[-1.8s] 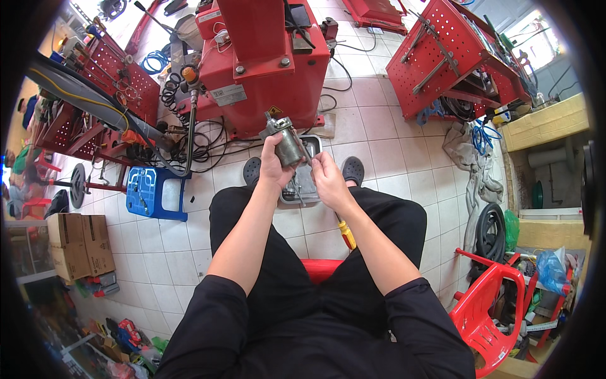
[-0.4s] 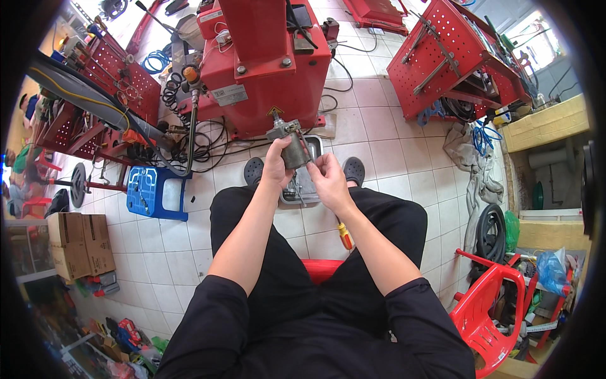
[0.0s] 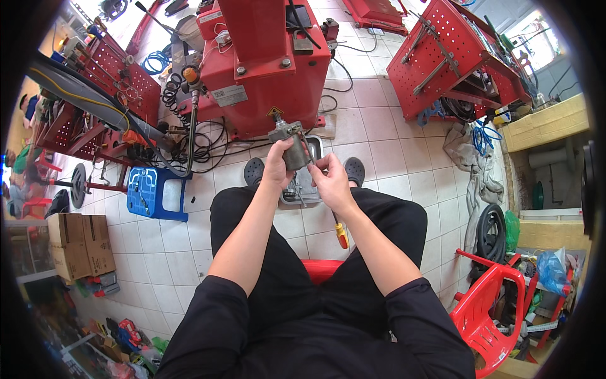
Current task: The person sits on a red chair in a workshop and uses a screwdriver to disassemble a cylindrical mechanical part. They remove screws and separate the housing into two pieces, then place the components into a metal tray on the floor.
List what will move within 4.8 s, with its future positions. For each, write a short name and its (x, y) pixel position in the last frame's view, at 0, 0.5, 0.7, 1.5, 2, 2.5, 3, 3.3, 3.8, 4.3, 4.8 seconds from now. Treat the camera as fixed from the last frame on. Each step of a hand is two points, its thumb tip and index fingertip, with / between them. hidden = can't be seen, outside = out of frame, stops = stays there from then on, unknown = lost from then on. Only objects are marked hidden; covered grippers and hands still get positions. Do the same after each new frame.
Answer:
cylindrical metal motor housing: (294, 153) (295, 155) (297, 156) (304, 162) (311, 168) (313, 168) (313, 169) (313, 170) (312, 170) (312, 170) (293, 165)
grey metal motor end cap: (285, 132) (286, 132) (289, 133) (300, 140) (308, 144) (310, 145) (310, 145) (310, 146) (309, 146) (310, 145) (284, 146)
long screwdriver with yellow and red handle: (334, 214) (336, 214) (335, 215) (337, 197) stops
left hand: (289, 139)/(299, 137) (289, 139)/(299, 138) (292, 141)/(303, 138) (302, 148)/(314, 146) (312, 153)/(317, 152) (312, 154)/(320, 153) (312, 155)/(321, 152) (312, 155)/(321, 152) (312, 155)/(322, 152) (309, 152)/(323, 148) (283, 146)/(294, 152)
right hand: (311, 166)/(314, 167) (313, 165)/(315, 166) (312, 167)/(318, 168) (326, 151)/(320, 149) (325, 154)/(324, 152) (326, 152)/(324, 151) (326, 152)/(324, 148) (327, 153)/(325, 153) (325, 155)/(324, 155) (323, 158)/(323, 157) (317, 154)/(319, 157)

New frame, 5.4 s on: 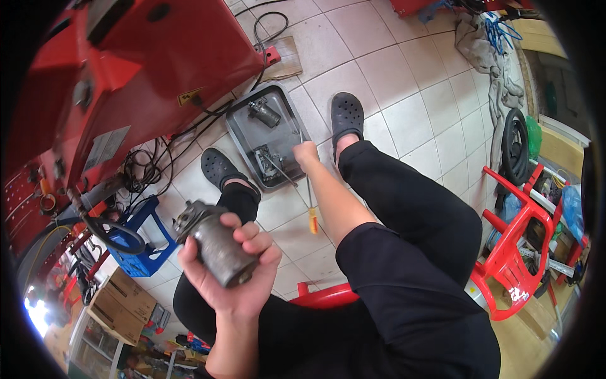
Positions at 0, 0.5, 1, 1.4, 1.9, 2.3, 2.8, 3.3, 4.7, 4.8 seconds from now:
cylindrical metal motor housing: (222, 250) (204, 244) (211, 250) (255, 235) (263, 225) (269, 210) (247, 203) (238, 217) (219, 214) (219, 214)
grey metal motor end cap: (194, 219) (181, 213) (184, 218) (226, 208) (237, 201) (255, 191) (218, 187) (201, 202) (181, 198) (181, 199)
long screwdriver with yellow and red handle: (309, 187) (294, 183) (307, 190) (312, 177) (355, 260) (353, 260) (340, 239) (337, 238) (304, 246) (304, 248)
left hand: (187, 240)/(226, 220) (172, 236)/(207, 216) (178, 239)/(218, 217) (230, 216)/(263, 209) (255, 214)/(264, 206) (288, 213)/(277, 193) (243, 200)/(243, 184) (237, 212)/(237, 192) (172, 216)/(203, 190) (172, 217)/(203, 191)
right hand: (293, 149)/(295, 151) (294, 140)/(295, 146) (292, 145)/(298, 149) (299, 100)/(299, 126) (335, 188)/(342, 208) (311, 213)/(323, 221) (311, 190)/(313, 191) (304, 198)/(304, 184) (260, 228)/(265, 226) (258, 229)/(263, 229)

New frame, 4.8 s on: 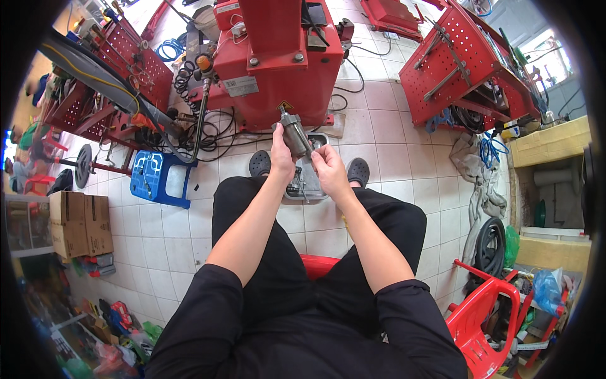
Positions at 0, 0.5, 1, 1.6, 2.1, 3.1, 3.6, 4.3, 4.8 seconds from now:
cylindrical metal motor housing: (296, 140) (296, 139) (290, 137) (287, 138) (290, 140) (288, 142) (281, 140) (279, 135) (278, 133)
grey metal motor end cap: (288, 121) (288, 121) (276, 120) (278, 127) (278, 130) (274, 132) (270, 130) (266, 123) (266, 120)
long screwdriver with yellow and red handle: (326, 180) (323, 202) (315, 197) (313, 184) (295, 188) (312, 175) (326, 187) (320, 188) (318, 189)
left hand: (276, 125)/(298, 126) (295, 128)/(299, 129) (285, 125)/(290, 129) (264, 122)/(288, 130) (268, 136)/(295, 132) (276, 125)/(288, 131) (259, 129)/(286, 130) (253, 129)/(282, 125) (252, 127)/(281, 124)
right hand: (313, 152)/(312, 159) (311, 155)/(309, 168) (302, 192)/(306, 198) (336, 227)/(351, 206) (308, 228)/(311, 211) (332, 202)/(359, 162) (355, 224)/(363, 204) (338, 224)/(347, 218) (334, 219)/(338, 217)

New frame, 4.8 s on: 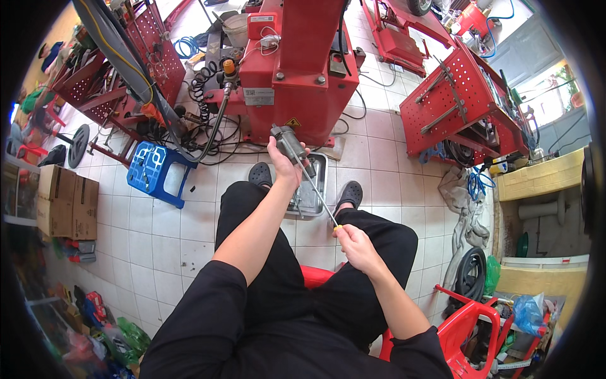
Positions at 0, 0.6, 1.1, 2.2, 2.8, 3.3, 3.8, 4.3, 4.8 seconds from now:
cylindrical metal motor housing: (292, 147) (298, 147) (306, 150) (312, 155) stops
grey metal motor end cap: (282, 133) (289, 130) (302, 133) (308, 137) (314, 139) stops
long screwdriver with yellow and red handle: (323, 203) (322, 211) (322, 213) (323, 217) (324, 218) (326, 219) (323, 220) stops
left hand: (269, 137)/(295, 139) (275, 135)/(301, 139) (288, 136)/(312, 143) (294, 138)/(318, 146) (300, 140)/(322, 149) (314, 146)/(322, 151) (322, 149)/(321, 152) (318, 147)/(319, 151) (305, 142)/(322, 149)
right hand: (336, 231)/(338, 231) (319, 191)/(310, 202) (320, 187)/(311, 196) (320, 183)/(315, 190) (320, 184)/(317, 188) (320, 184)/(321, 187) (321, 184)/(313, 192) (323, 188)/(312, 195) (324, 189)/(317, 195)

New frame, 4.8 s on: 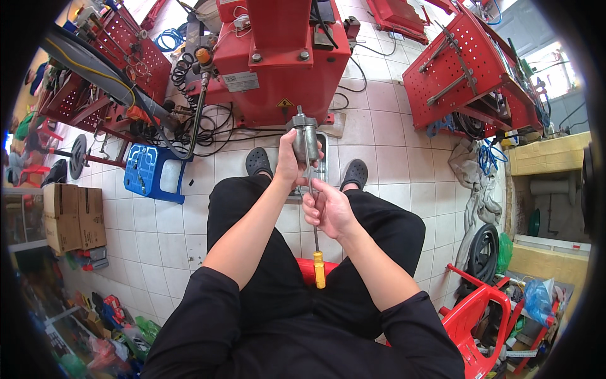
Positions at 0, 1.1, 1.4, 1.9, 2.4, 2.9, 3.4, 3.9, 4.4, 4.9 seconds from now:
cylindrical metal motor housing: (306, 143) (309, 146) (308, 147) (308, 146) (323, 168) (307, 150) (311, 161) (310, 154) (313, 162) (325, 164)
grey metal motor end cap: (302, 123) (305, 125) (305, 126) (304, 125) (323, 146) (299, 134) (301, 146) (302, 145) (315, 150) (336, 158)
long screwdriver with yellow and red handle: (314, 218) (319, 218) (319, 219) (326, 218) (347, 180) (336, 184) (320, 200) (323, 189) (349, 161) hidden
left hand: (291, 129)/(313, 134) (292, 130)/(317, 137) (293, 131)/(315, 137) (290, 130)/(315, 137) (313, 149)/(330, 156) (312, 143)/(312, 145) (319, 157)/(312, 152) (318, 151)/(312, 152) (332, 164)/(321, 157) (339, 180)/(335, 152)
right hand: (315, 182)/(308, 189) (319, 177)/(312, 183) (315, 178)/(312, 183) (320, 171)/(320, 174) (332, 156)/(337, 157) (333, 150)/(334, 153) (317, 179)/(319, 181) (321, 171)/(323, 172) (347, 135)/(347, 141) (325, 180)/(337, 141)

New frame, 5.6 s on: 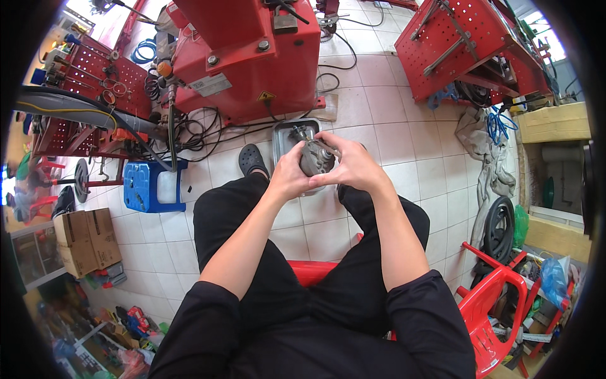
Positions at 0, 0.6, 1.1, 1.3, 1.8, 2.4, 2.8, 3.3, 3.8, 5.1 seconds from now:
cylindrical metal motor housing: (310, 164) (308, 157) (298, 159) (297, 160) (299, 161) (295, 156) (289, 152) (301, 154) (306, 156) (310, 160)
grey metal motor end cap: (320, 156) (367, 122) (361, 127) (362, 126) (365, 127) (368, 120) (368, 120) (370, 120) (351, 125) (345, 169)
long screwdriver with yellow and red handle: hidden (381, 147) (352, 164) (352, 164) (352, 164) (353, 161) (355, 160) (355, 160) (364, 143) (339, 145)
left hand: (321, 180)/(304, 143) (321, 169)/(312, 150) (307, 157)/(308, 152) (308, 158)/(308, 153) (311, 160)/(310, 154) (277, 142)/(305, 145) (289, 145)/(297, 139) (313, 166)/(298, 139) (317, 172)/(305, 145) (311, 172)/(317, 149)
right hand: (315, 184)/(319, 139) (388, 121)/(356, 113) (398, 107)/(338, 124) (401, 107)/(338, 123) (400, 108)/(343, 119) (403, 106)/(348, 113) (404, 106)/(348, 114) (406, 107)/(350, 113) (361, 120)/(344, 116) (332, 151)/(340, 160)

